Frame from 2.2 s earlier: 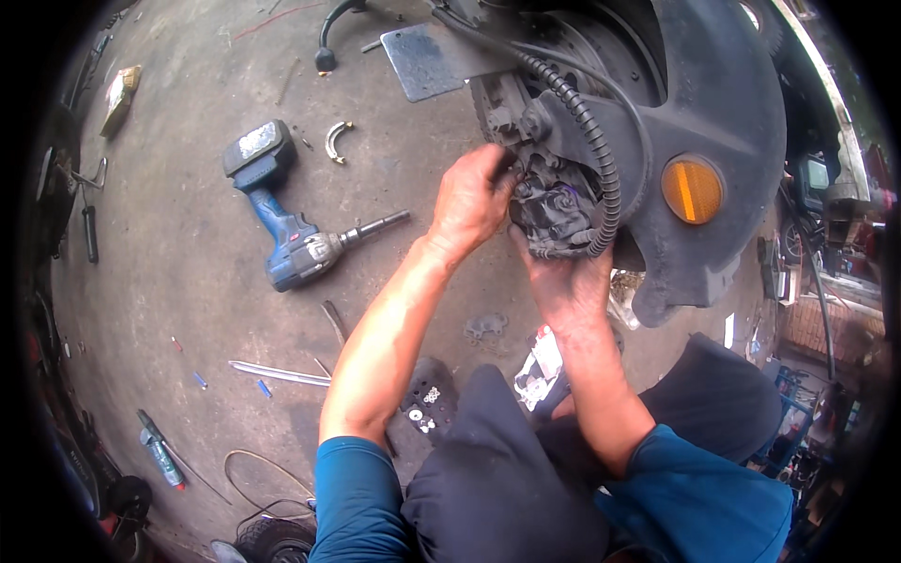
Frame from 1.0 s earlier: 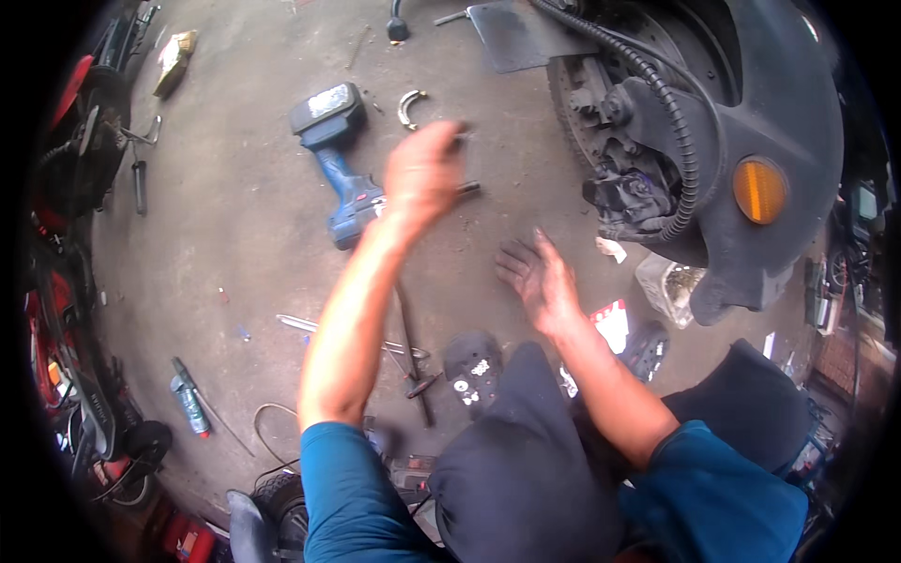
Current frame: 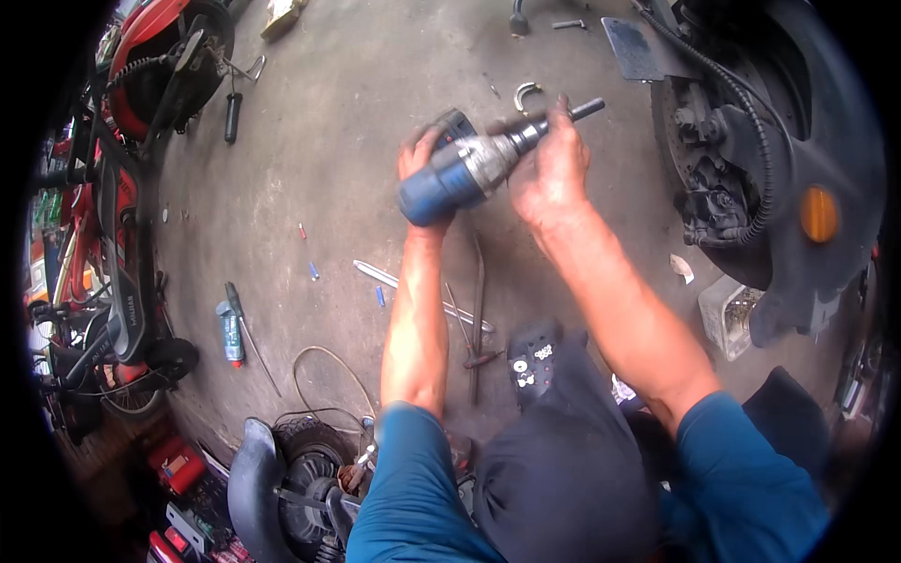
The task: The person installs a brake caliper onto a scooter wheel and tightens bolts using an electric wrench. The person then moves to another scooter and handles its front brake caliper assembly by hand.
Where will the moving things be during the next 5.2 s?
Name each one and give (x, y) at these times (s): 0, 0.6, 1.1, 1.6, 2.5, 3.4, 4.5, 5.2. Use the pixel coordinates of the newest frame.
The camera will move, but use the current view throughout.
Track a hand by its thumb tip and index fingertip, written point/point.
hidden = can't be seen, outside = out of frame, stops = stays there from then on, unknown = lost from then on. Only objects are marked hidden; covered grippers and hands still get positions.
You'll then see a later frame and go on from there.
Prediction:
blue cordless impact wrench: (453, 169) (492, 251) (553, 251) (588, 245) (597, 211) (574, 227) (568, 215) (497, 272)
left hand: (451, 150)/(441, 128) (504, 244)/(490, 212) (547, 285)/(549, 251) (576, 281)/(591, 251) (584, 240)/(595, 222) (574, 246)/(585, 231) (572, 229)/(581, 225) (482, 247)/(503, 234)
right hand: (560, 99)/(532, 110) (537, 121)/(505, 131) (611, 155)/(583, 164) (663, 172)/(636, 178) (689, 155)/(664, 145) (635, 166)/(608, 159) (638, 156)/(618, 149) (727, 246)/(688, 214)

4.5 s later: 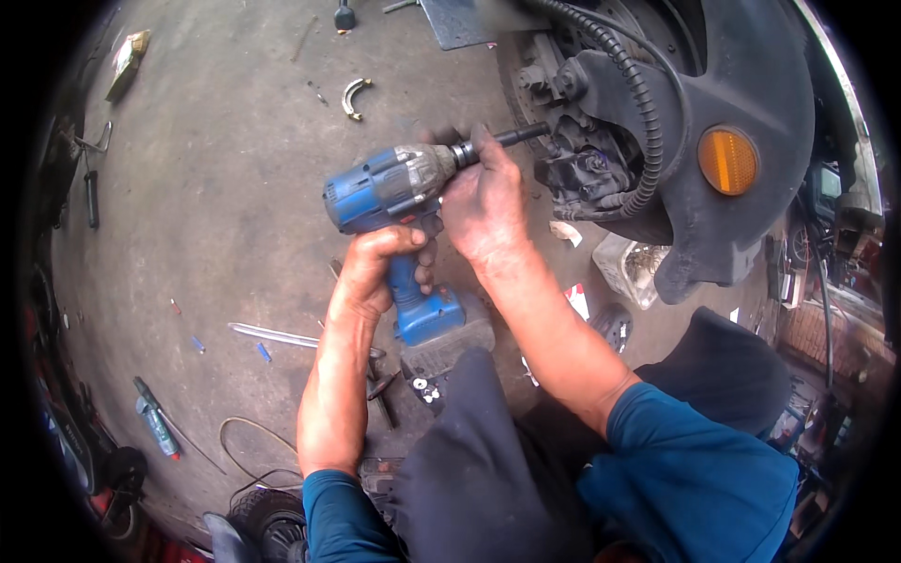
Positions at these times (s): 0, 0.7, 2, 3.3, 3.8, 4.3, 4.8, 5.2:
blue cordless impact wrench: (404, 228) (355, 301) (350, 284) (281, 393) stops
left hand: (419, 236)/(433, 225) (334, 278)/(354, 254) (329, 256)/(345, 244) (353, 455)/(351, 442) outside unknown
right hand: (483, 129)/(457, 128) (612, 205)/(559, 177) (631, 217)/(654, 201) (482, 358)/(497, 339) unknown

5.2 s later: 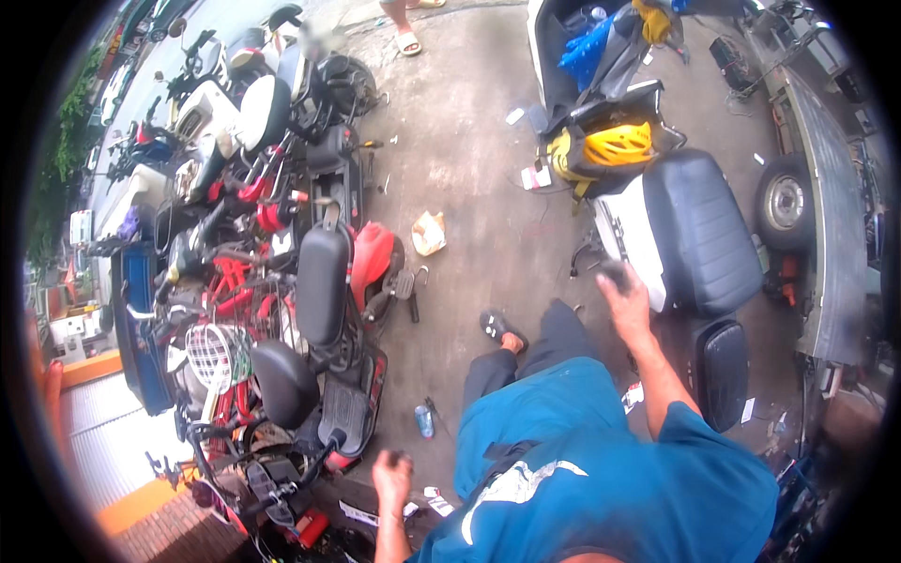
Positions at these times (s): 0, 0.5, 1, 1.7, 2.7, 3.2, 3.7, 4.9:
left hand: (409, 459)/(405, 458) (383, 235)/(380, 229) (356, 152)/(357, 153) (383, 31)/(386, 34) outside outside outside (576, 287)/(585, 290)
right hand: (600, 277)/(606, 266) (618, 233)/(622, 236) (544, 121)/(549, 127) (518, 127)/(521, 141) outside/(479, 15) (444, 60)/(444, 72) (393, 128)/(394, 136) (394, 301)/(394, 295)

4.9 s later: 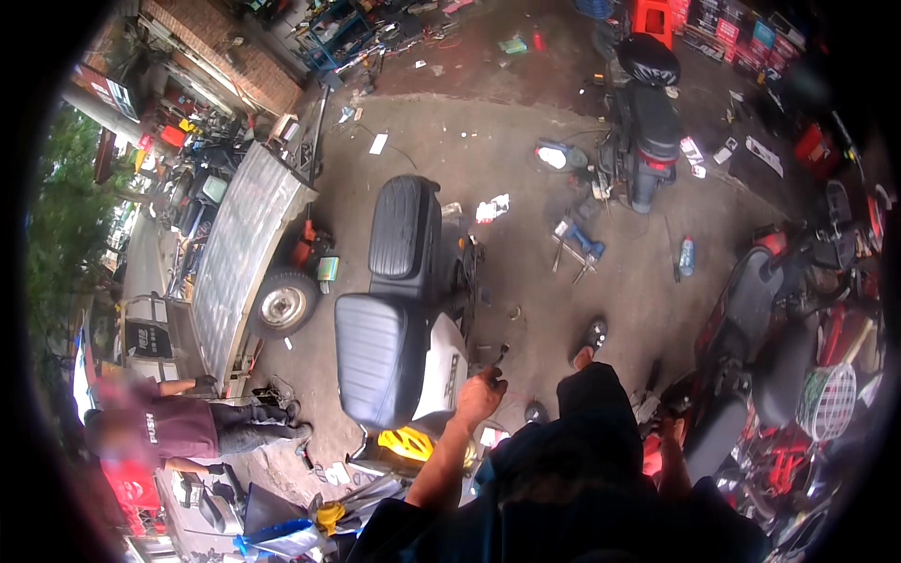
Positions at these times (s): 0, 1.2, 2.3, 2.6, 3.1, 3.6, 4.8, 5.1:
left hand: (506, 383)/(500, 373) (447, 219)/(441, 225) (398, 125)/(396, 135) (359, 92)/(358, 99) (349, 83)/(348, 91) (349, 95)/(352, 96) (308, 95)/(312, 96) (319, 97)/(323, 98)
right hand: (661, 408)/(659, 412) (593, 142)/(595, 149) (405, 48)/(410, 52) (449, 53)/(453, 55) (445, 50)/(448, 51) (353, 51)/(356, 51) (308, 109)/(311, 110) (308, 116)/(311, 118)

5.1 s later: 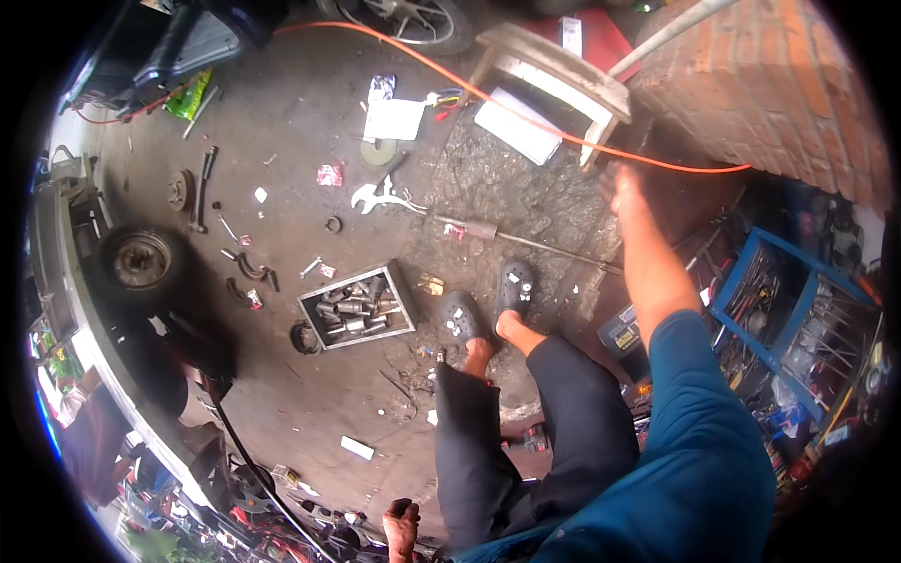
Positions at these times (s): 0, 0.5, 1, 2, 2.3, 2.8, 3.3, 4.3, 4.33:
small worn white wooden stool: (546, 87) (540, 87) (509, 122) outside outside outside outside stops
left hand: (417, 505)/(413, 502) (407, 477)/(407, 473) (431, 493)/(430, 487) outside outside outside/(525, 562) outside/(498, 557) outside outside
right hand: (617, 160)/(609, 162) (604, 104)/(636, 85) (583, 122)/(591, 131) outside (328, 502)/(340, 477) (281, 420)/(283, 412) (277, 501)/(279, 498) outside outside

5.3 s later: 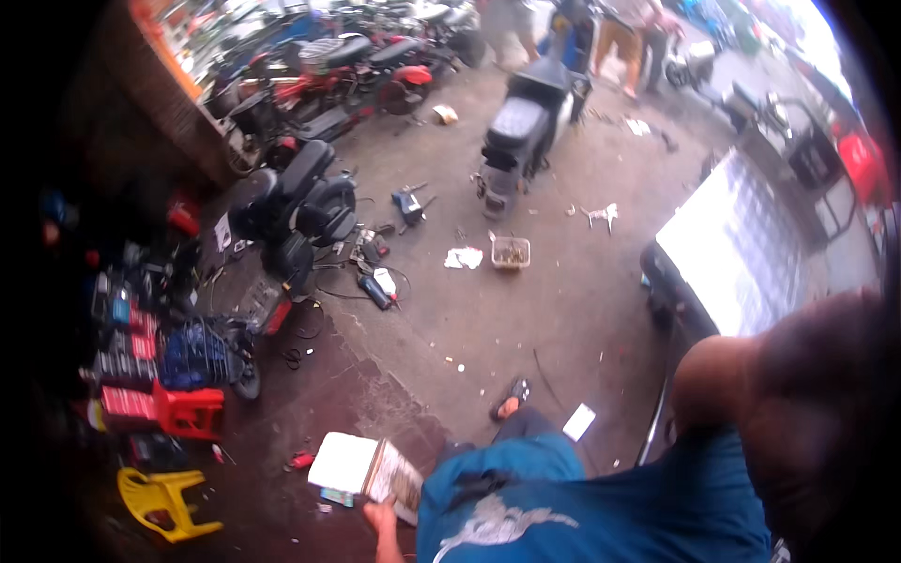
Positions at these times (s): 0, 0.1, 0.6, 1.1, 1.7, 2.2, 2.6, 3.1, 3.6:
small worn white wooden stool: (366, 472) (370, 452) (438, 255) (602, 183) (643, 151) (661, 120) (655, 108) (646, 103) (634, 116)
left hand: (397, 511)/(385, 515) (392, 483)/(381, 483) (450, 290)/(442, 283) (585, 168)/(576, 165) (610, 143)/(609, 158) (630, 131)/(630, 141) (628, 119)/(629, 127) (630, 124)/(632, 130) (626, 133)/(623, 138)
right hand: (669, 320)/(685, 259) (691, 270)/(704, 226) (570, 301)/(578, 298) (650, 239)/(635, 245) (682, 182)/(677, 189) (694, 137)/(692, 144) (680, 111)/(679, 117) (663, 105)/(662, 109) (650, 120)/(649, 123)

